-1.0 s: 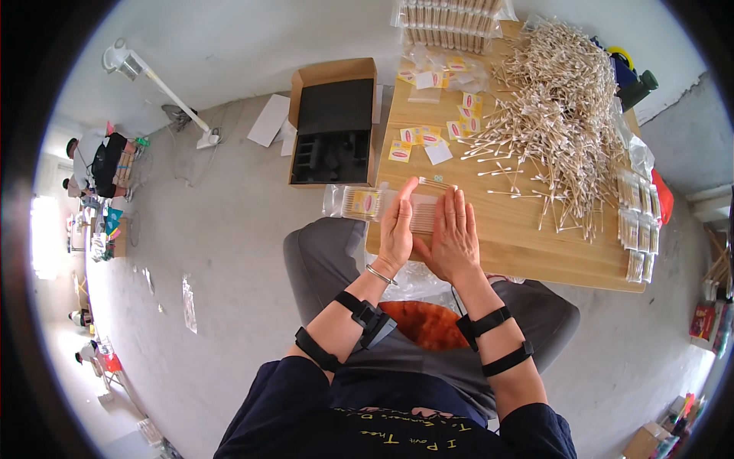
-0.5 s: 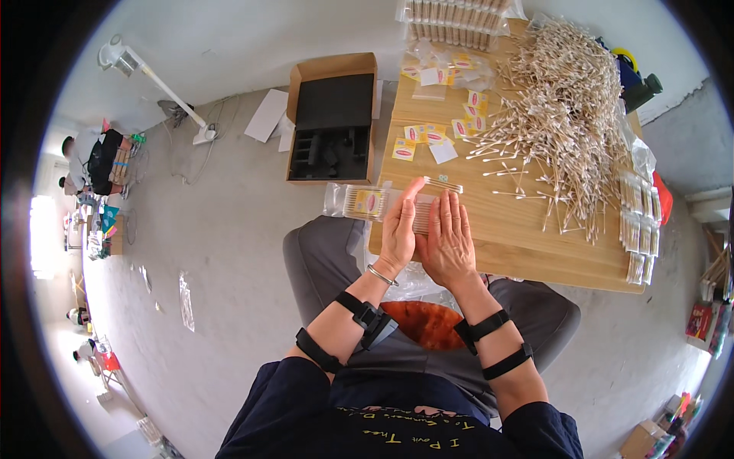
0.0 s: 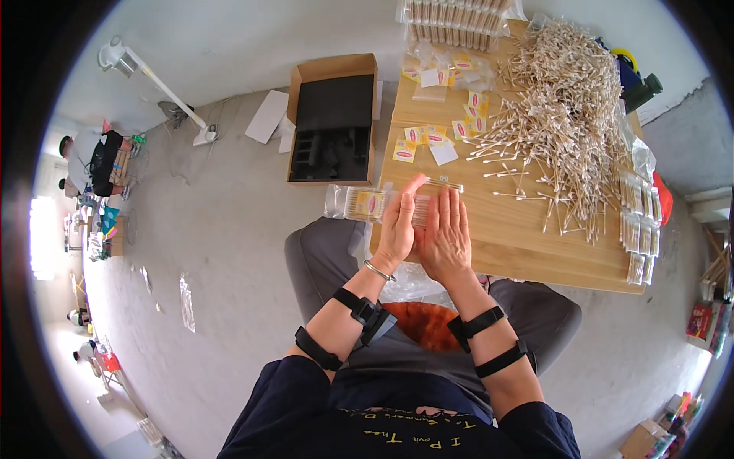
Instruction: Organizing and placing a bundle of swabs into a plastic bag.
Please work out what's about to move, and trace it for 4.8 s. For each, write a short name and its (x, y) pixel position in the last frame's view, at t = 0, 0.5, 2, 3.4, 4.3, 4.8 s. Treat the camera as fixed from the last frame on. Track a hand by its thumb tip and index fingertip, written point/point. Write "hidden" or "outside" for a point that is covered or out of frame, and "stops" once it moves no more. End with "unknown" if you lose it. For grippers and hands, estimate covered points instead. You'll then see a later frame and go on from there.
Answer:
left hand: (407, 192)/(422, 177) (403, 192)/(419, 175) (390, 195)/(405, 177) (397, 198)/(412, 179) stops
right hand: (415, 227)/(438, 194) (413, 229)/(435, 194) (405, 229)/(423, 196) (425, 236)/(439, 192) (418, 236)/(429, 194) (419, 234)/(438, 196)

